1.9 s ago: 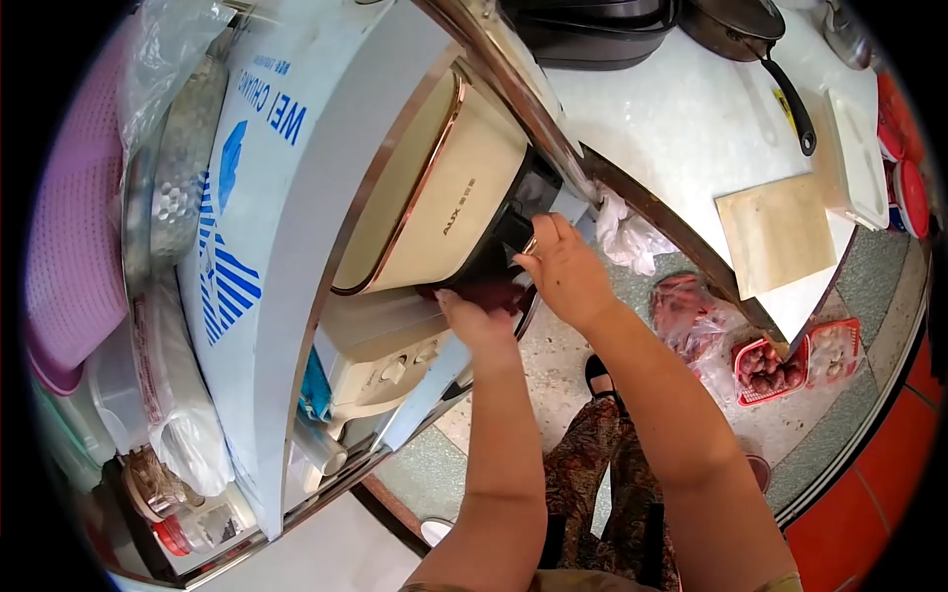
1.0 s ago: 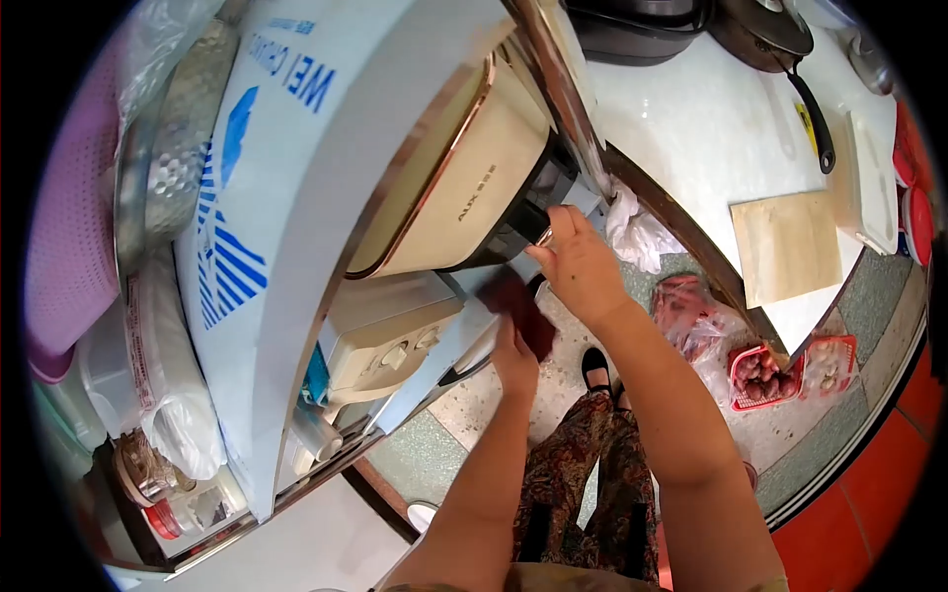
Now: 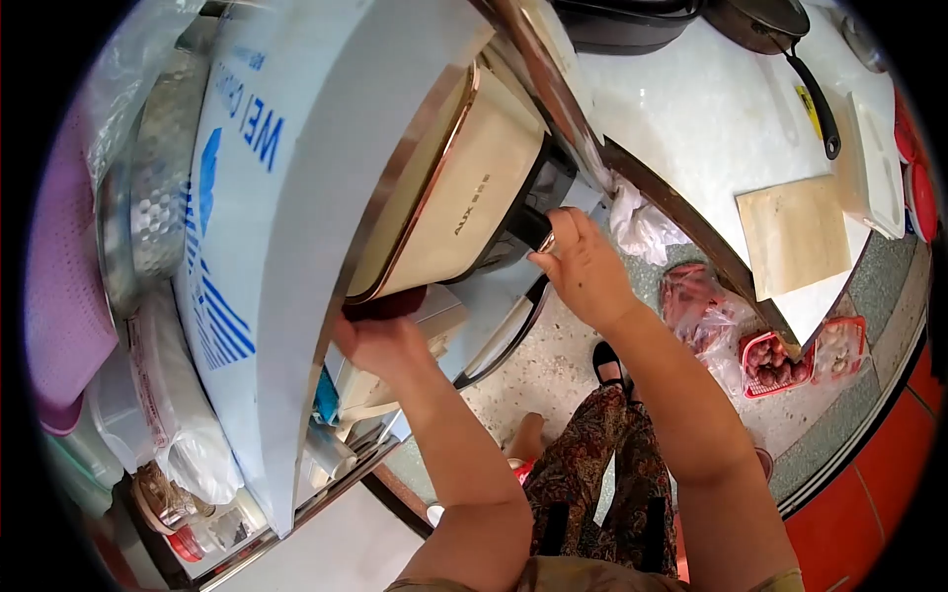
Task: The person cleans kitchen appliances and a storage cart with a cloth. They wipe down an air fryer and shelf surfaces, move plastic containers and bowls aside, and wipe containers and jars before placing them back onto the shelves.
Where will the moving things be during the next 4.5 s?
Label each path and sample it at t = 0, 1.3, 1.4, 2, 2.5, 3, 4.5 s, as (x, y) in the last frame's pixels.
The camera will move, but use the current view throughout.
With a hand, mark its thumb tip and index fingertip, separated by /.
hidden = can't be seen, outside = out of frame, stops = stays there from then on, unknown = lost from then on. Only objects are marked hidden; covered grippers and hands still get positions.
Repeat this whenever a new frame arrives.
cream and black air fryer: (459, 195) (479, 203) (478, 205) (470, 235) (459, 245) (457, 246) (455, 271)
dark red cloth: (385, 303) (532, 419) (521, 458) (498, 501) (488, 507) (494, 503) outside
left hand: (327, 301)/(311, 275) (493, 419)/(494, 395) (490, 458)/(494, 437) (470, 499)/(474, 477) (464, 505)/(467, 486) (472, 501)/(475, 484) outside
right hand: (534, 258)/(552, 222) (535, 258)/(553, 225) (532, 256)/(553, 227) (493, 309)/(523, 277) (500, 290)/(561, 225) (519, 285)/(566, 218) outside

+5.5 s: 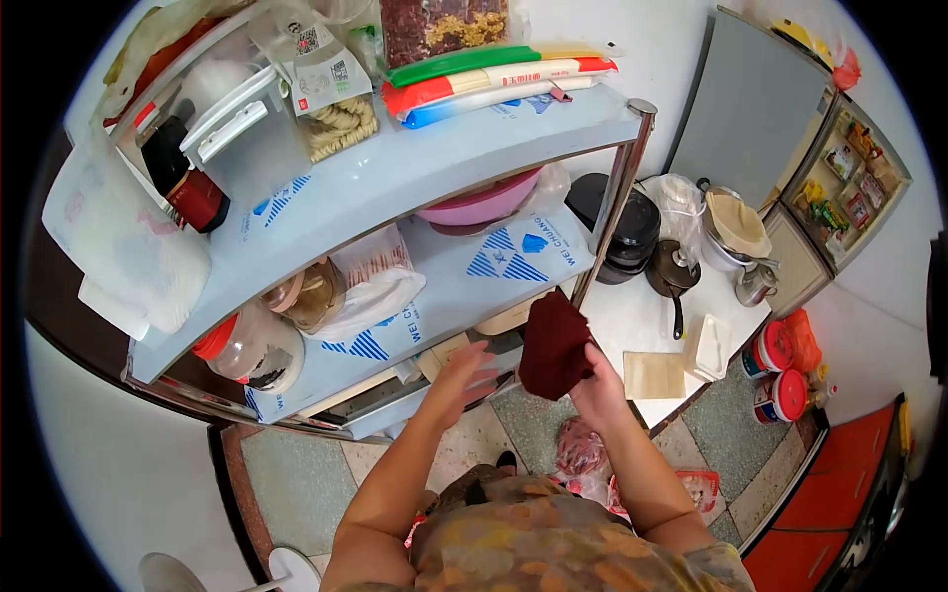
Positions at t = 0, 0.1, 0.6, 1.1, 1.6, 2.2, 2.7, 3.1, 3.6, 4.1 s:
dark red cloth: (554, 345) (505, 354) (410, 349) (384, 352) (384, 352) (386, 350) (386, 352) (387, 353) hidden hidden
plastic container with mint green lid: hidden hidden hidden hidden hidden hidden hidden (389, 251) (421, 306) (446, 353)
left hand: (479, 350)/(486, 343) (478, 350)/(516, 340) (387, 342)/(404, 328) (375, 349)/(376, 338) (371, 347)/(374, 339) (375, 348)/(376, 342) (374, 346)/(378, 340) (374, 345)/(376, 338) (370, 348)/(380, 337) (371, 350)/(382, 343)
right hand: (585, 345)/(561, 326) (515, 396)/(511, 349) (531, 274)/(536, 250) (424, 198)/(431, 182) (453, 134)/(443, 135) (450, 141)/(442, 143) (431, 166)/(435, 171) (429, 196)/(437, 199) (495, 297)/(490, 277) (582, 373)/(566, 344)

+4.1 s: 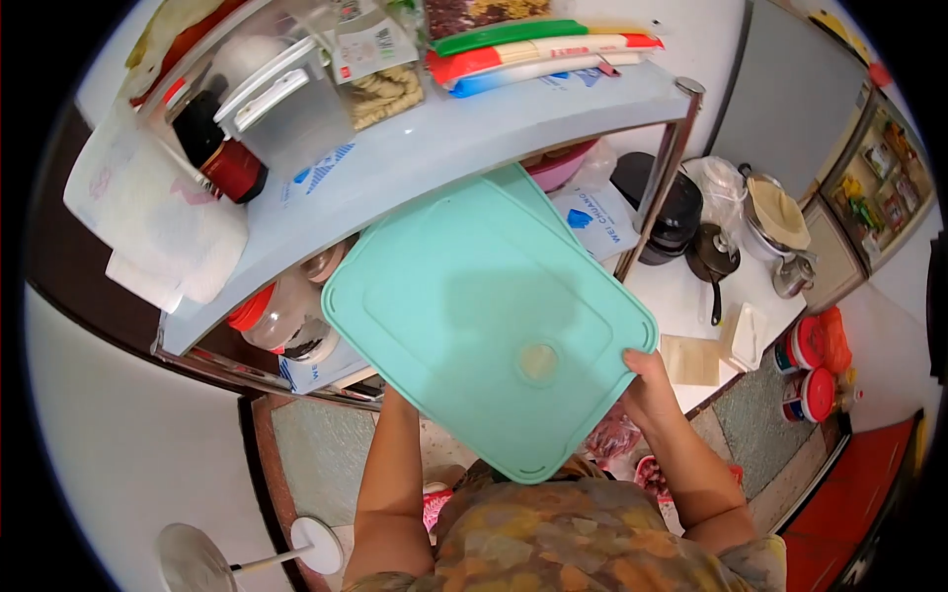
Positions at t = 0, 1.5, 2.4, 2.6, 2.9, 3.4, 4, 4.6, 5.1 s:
plastic container with mint green lid: (489, 326) (671, 352) (678, 314) stops
pink colander stacked on a metal plate: (560, 164) (560, 164) (560, 164) (560, 164) (560, 164) (560, 164) (530, 181) (542, 184) (546, 215)
left hand: (411, 321)/(423, 314) (426, 307)/(426, 305) stops
right hand: (628, 351)/(612, 321) (706, 395)/(700, 392) (703, 373)/(696, 381) (661, 397)/(655, 400) (616, 353)/(613, 352) (553, 212)/(550, 211) (518, 207)/(521, 207) (553, 244)/(554, 245) (553, 302)/(551, 295)

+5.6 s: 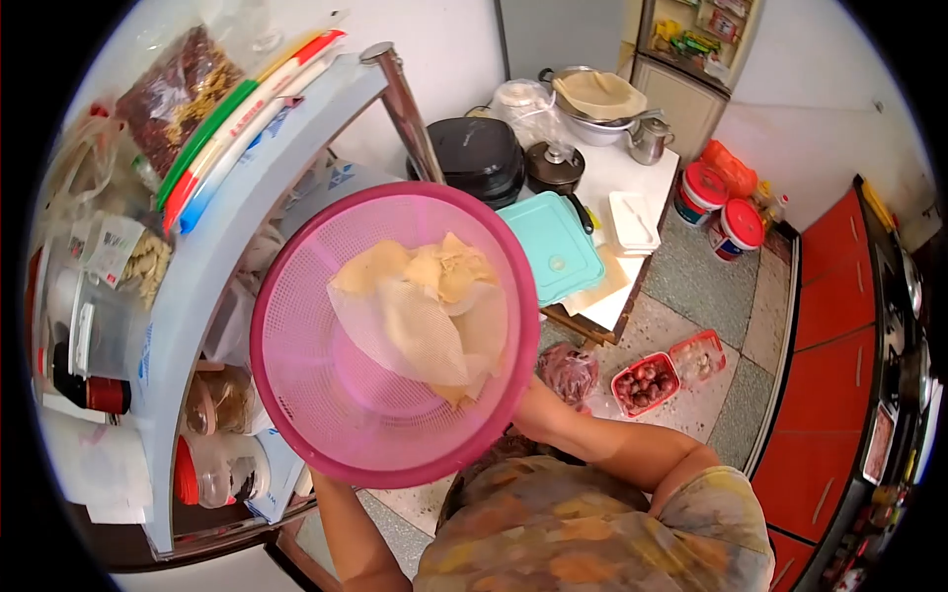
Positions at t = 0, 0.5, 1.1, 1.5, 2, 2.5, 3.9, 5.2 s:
dark red cloth: (317, 406) (321, 403) (321, 403) (319, 400) (318, 405) (425, 381) (380, 198) hidden
pink colander stacked on a metal plate: (396, 334) (550, 289) (560, 231) stops
left hand: (302, 407)/(318, 388) (299, 402)/(305, 393) (299, 403)/(305, 393) (299, 402)/(304, 394) (299, 405)/(310, 397) (477, 437)/(443, 379) (355, 424)/(311, 392) (359, 425)/(312, 389)
right hand: (477, 388)/(464, 376) (599, 360)/(599, 342) (582, 296)/(580, 288) (577, 286)/(577, 282) (551, 339)/(547, 342) (440, 372)/(427, 368) (368, 207)/(367, 182) (327, 237)/(323, 216)

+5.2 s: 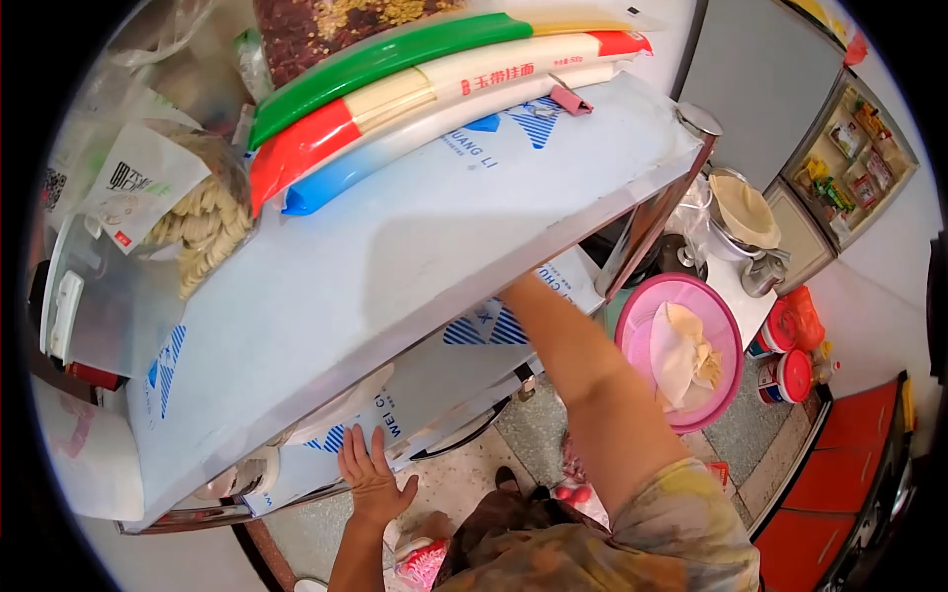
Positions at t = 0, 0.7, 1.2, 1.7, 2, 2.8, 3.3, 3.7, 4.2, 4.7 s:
dark red cloth: hidden (406, 257) (453, 209) (497, 169) (502, 190) (490, 232) stops
translucent white plastic bag with red print: hidden hidden hidden (501, 180) (501, 180) (437, 173) (453, 211) (461, 217) (460, 249) (535, 364)
right hand: (453, 254)/(458, 225) (407, 269)/(392, 247) (447, 204)/(445, 192) (482, 184)/(484, 175) (491, 207)/(489, 203) (436, 176)/(429, 165) (425, 292)/(423, 284) (447, 203)/(469, 151) (446, 227)/(440, 194) (557, 386)/(550, 343)

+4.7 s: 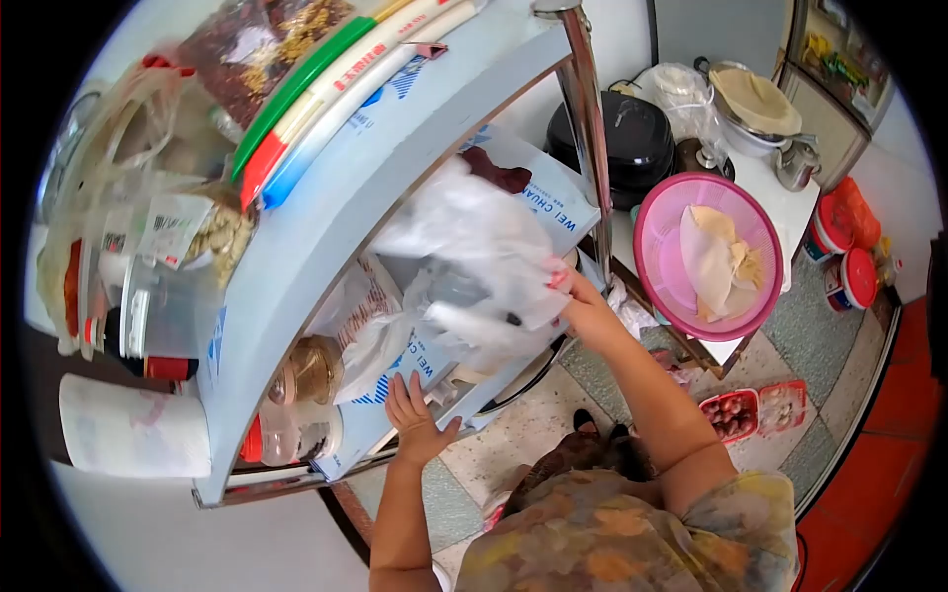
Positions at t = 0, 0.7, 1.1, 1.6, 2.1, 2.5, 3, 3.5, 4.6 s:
translucent white plastic bag with red print: (474, 266) (564, 363) (553, 360) (485, 347) (461, 393) (491, 365) (509, 385) (528, 406) (501, 423)
left hand: (456, 420)/(414, 377) (418, 364)/(427, 343) (468, 402)/(464, 372) (443, 410)/(452, 389) (413, 415)/(422, 395) (430, 408)/(436, 390) (475, 435)/(473, 413) (492, 395)/(490, 375) (434, 430)/(438, 425)
right hand: (545, 296)/(535, 258) (635, 313)/(599, 311) (641, 322)/(614, 316) (624, 381)/(623, 338) (647, 434)/(641, 431) (672, 395)/(665, 356) (578, 386)/(563, 372) (607, 382)/(581, 370) (646, 300)/(638, 284)

